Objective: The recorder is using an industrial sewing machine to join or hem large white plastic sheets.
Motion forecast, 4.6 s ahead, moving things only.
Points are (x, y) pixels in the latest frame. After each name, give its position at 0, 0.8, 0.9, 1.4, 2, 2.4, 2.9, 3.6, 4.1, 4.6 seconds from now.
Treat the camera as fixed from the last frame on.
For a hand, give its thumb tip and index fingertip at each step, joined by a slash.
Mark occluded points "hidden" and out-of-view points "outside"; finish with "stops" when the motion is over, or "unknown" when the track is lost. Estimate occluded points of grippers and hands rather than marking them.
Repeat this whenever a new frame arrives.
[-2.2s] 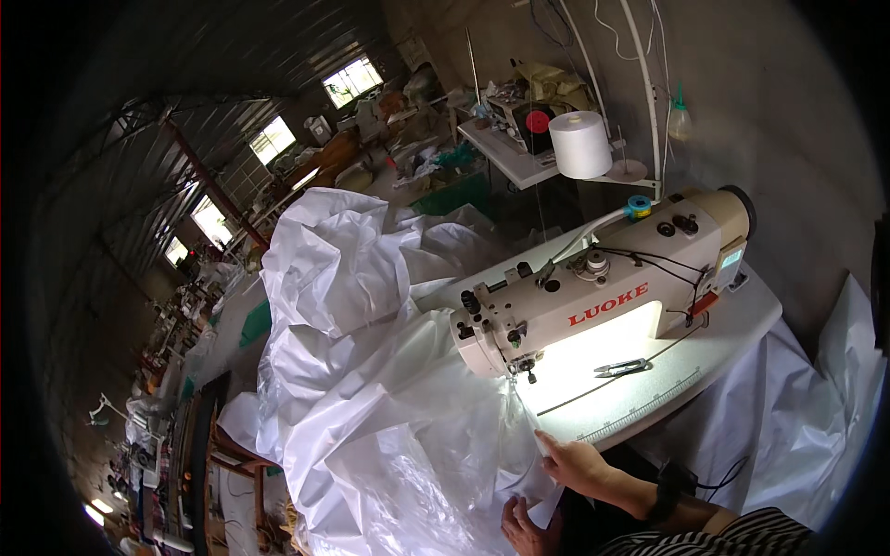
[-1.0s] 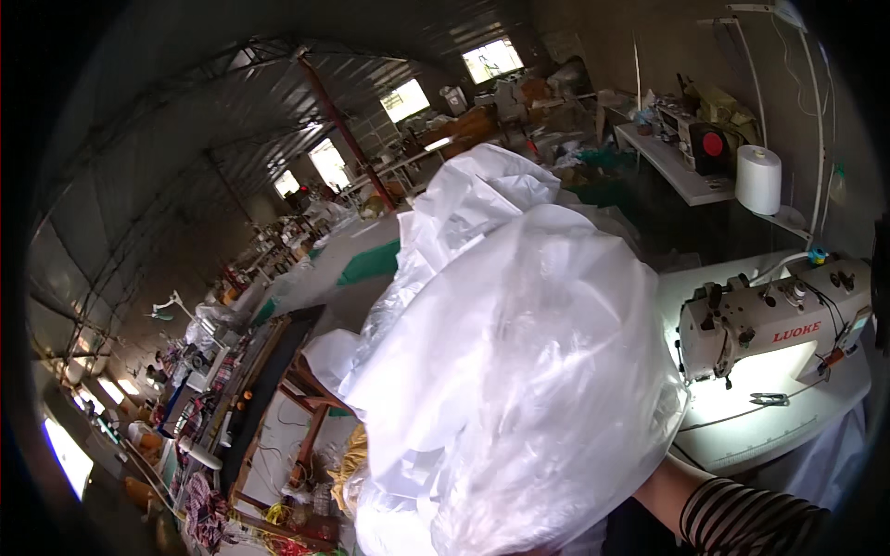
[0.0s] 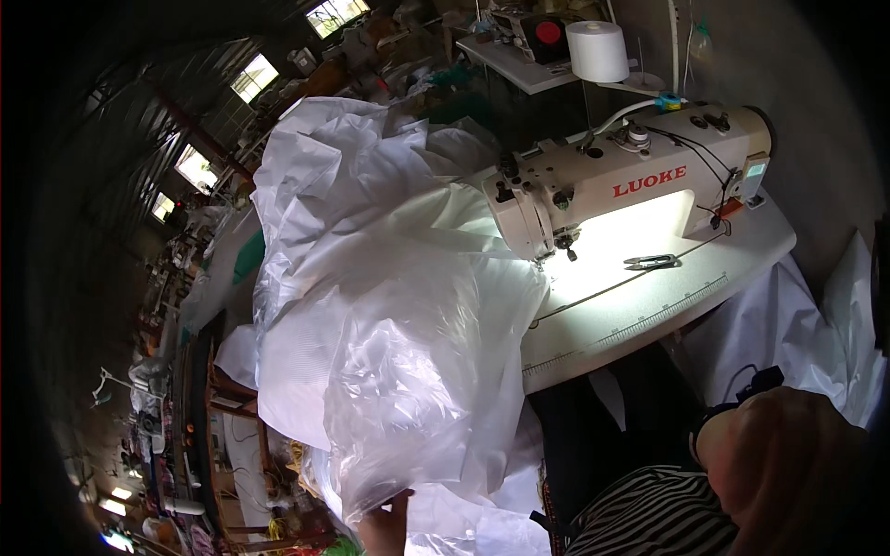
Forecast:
large white plastic sheet: (403, 341) (424, 354) (429, 352) (418, 361) (429, 384) (422, 392) (425, 373) (445, 378) (450, 374) (447, 366)
left hand: (406, 484)/(396, 471) (402, 450)/(378, 418) (428, 476)/(409, 434) (389, 497)/(374, 492) (550, 502)/(550, 491) outside (457, 465)/(443, 425) outside (538, 431)/(520, 388) (541, 429)/(538, 404)
right hand: outside/(737, 553) (625, 470)/(619, 450) (621, 453)/(622, 425) (599, 453)/(596, 438) (608, 464)/(591, 451) (612, 478)/(600, 474) (619, 429)/(610, 430) (576, 456)/(574, 469) (592, 475)/(589, 477) (602, 446)/(613, 433)

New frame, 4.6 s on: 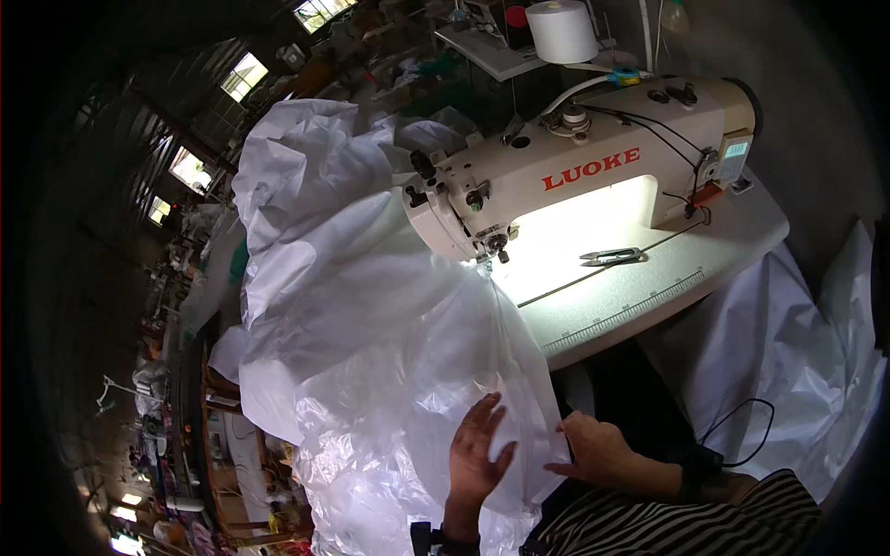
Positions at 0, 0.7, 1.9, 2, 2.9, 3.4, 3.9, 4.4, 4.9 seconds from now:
large white plastic sheet: (396, 368) (399, 364) (403, 364) (403, 364) (390, 354) (370, 345) (376, 337) (373, 350) (386, 364)
left hand: (492, 433)/(487, 408) (510, 442)/(506, 438) (533, 439)/(529, 439) (538, 440)/(533, 439) (548, 454)/(549, 454) (342, 372)/(327, 331) (311, 351)/(317, 330) (498, 480)/(486, 475) (466, 456)/(466, 451)
right hand: (559, 452)/(572, 439) (570, 476)/(577, 465) (573, 480)/(583, 473) (571, 482)/(581, 475) (540, 401)/(543, 377) (554, 408)/(538, 373) (554, 410)/(537, 376) (546, 411)/(529, 376) (564, 403)/(555, 381)

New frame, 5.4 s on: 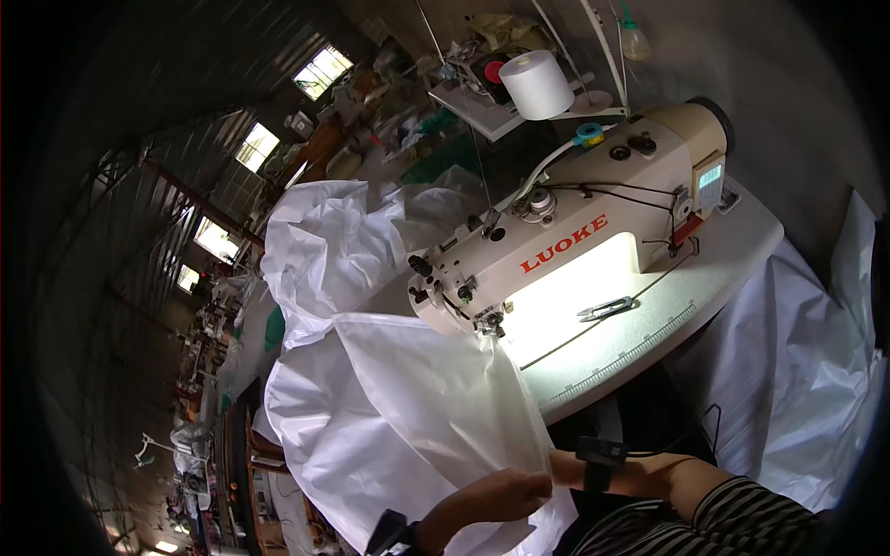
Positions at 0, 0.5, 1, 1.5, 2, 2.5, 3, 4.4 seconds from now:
large white plastic sheet: (403, 428) (408, 436) (420, 442) (417, 445) (416, 439) (413, 427) stops
left hand: (535, 500)/(539, 495) (553, 454)/(557, 436) (522, 380)/(518, 359) (525, 389)/(522, 363) (518, 382)/(517, 361) (509, 379)/(512, 359) (500, 377)/(506, 357) (547, 473)/(536, 454)
right hand: (492, 471)/(489, 444) (565, 454)/(561, 441) (587, 445)/(586, 436) (558, 416)/(565, 407) (547, 392)/(538, 375) (540, 399)/(530, 379) (541, 388)/(538, 370) (557, 402)/(560, 395)

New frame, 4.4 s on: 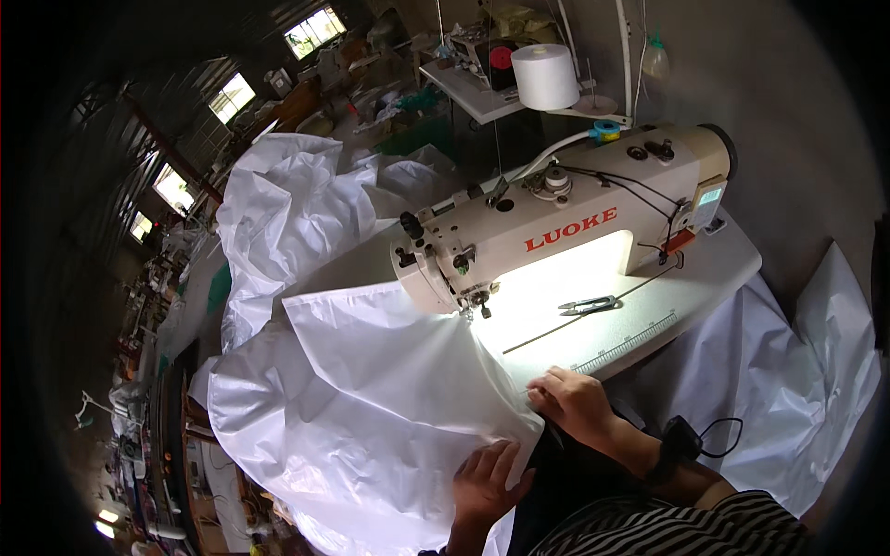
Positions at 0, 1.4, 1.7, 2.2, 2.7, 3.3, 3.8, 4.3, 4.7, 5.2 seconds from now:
large white plastic sheet: (369, 410) (357, 411) (355, 419) (367, 418) (372, 425) (376, 432) (379, 435) (374, 434) (376, 433) (373, 419)
left hand: (514, 469)/(504, 449) (355, 426)/(330, 407) (440, 495)/(413, 474) (434, 494)/(424, 471) (446, 527)/(446, 521) (492, 531)/(487, 523) (489, 530)/(485, 527) (511, 531)/(510, 526) (519, 531)/(517, 525) (539, 523)/(540, 516)
right hand: (531, 395)/(534, 388) (475, 528)/(464, 519) (468, 531)/(453, 507) (523, 481)/(519, 472) (527, 523)/(526, 517) (511, 553)/(497, 537) (542, 538)/(543, 527) outside/(546, 555) (541, 535)/(534, 526) (517, 429)/(517, 402)

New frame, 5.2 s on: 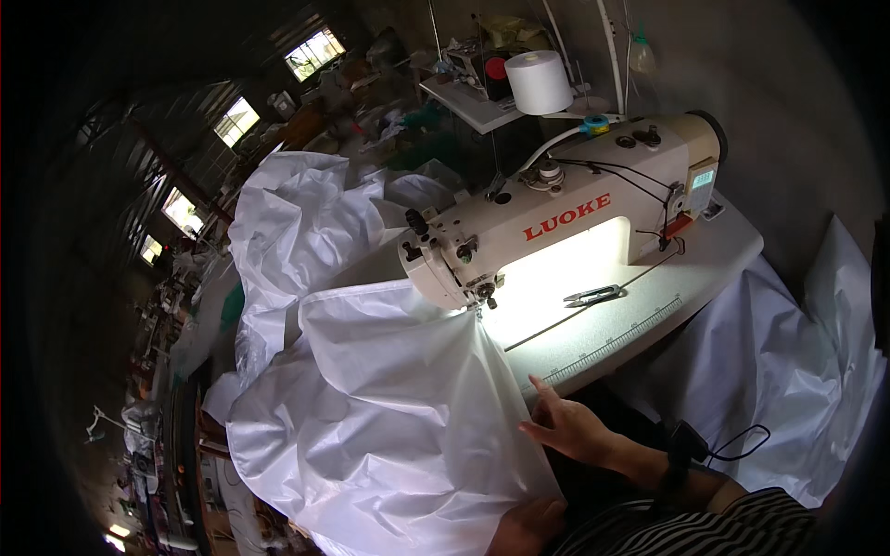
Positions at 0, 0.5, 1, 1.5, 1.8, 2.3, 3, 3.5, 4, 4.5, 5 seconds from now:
large white plastic sheet: (385, 417) (376, 406) (379, 415) (398, 417) (393, 419) (389, 417) (389, 422) (398, 427) (396, 432) (387, 429) (376, 415)
left hand: (555, 519)/(556, 510) (534, 462)/(535, 454) (503, 463)/(482, 438) (435, 444)/(404, 413) (435, 463)/(415, 438) (479, 467)/(470, 457) (459, 523)/(454, 520) (538, 523)/(536, 516) (554, 519)/(551, 517) (554, 522)/(552, 515) (553, 505)/(555, 499)
right hand: (530, 422)/(529, 397) (518, 391)/(508, 362) (524, 406)/(527, 383) (608, 445)/(603, 448) (576, 444)/(569, 428) outside (529, 517)/(529, 513) (575, 549)/(589, 529) (590, 553)/(592, 543) (566, 495)/(558, 484) (530, 423)/(521, 388)

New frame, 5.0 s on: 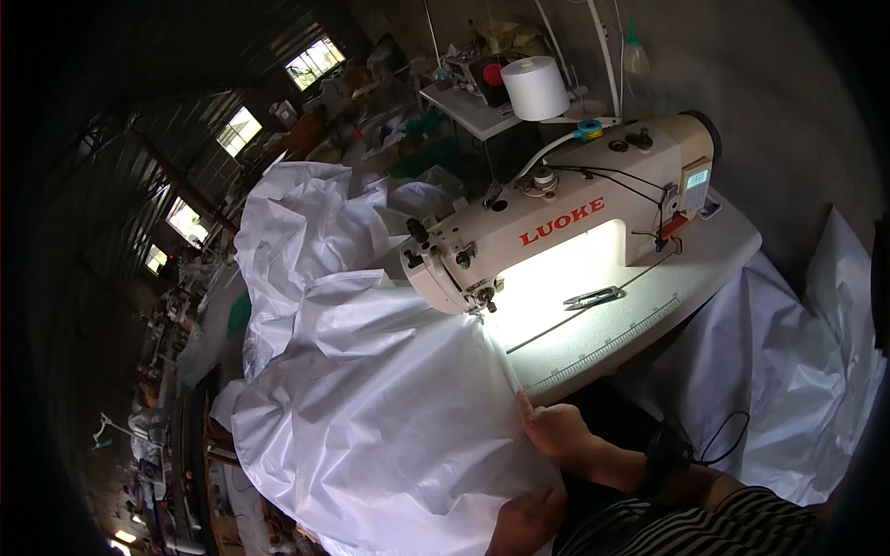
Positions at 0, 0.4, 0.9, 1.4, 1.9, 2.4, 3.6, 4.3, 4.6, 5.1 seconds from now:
left hand: (556, 504)/(558, 497) (521, 441)/(522, 440) (533, 458)/(519, 439) (495, 470)/(491, 467) (497, 485)/(489, 484) (543, 491)/(538, 480) (557, 487)/(556, 481) (548, 461)/(546, 459) (507, 479)/(481, 470) (436, 520)/(418, 517)
right hand: (532, 424)/(523, 390) (510, 383)/(504, 358) (543, 412)/(548, 400) (596, 441)/(599, 444) (536, 468)/(535, 466) (548, 524)/(548, 509) (560, 493)/(557, 475) (522, 396)/(512, 367) (549, 413)/(533, 384) (546, 448)/(529, 411)

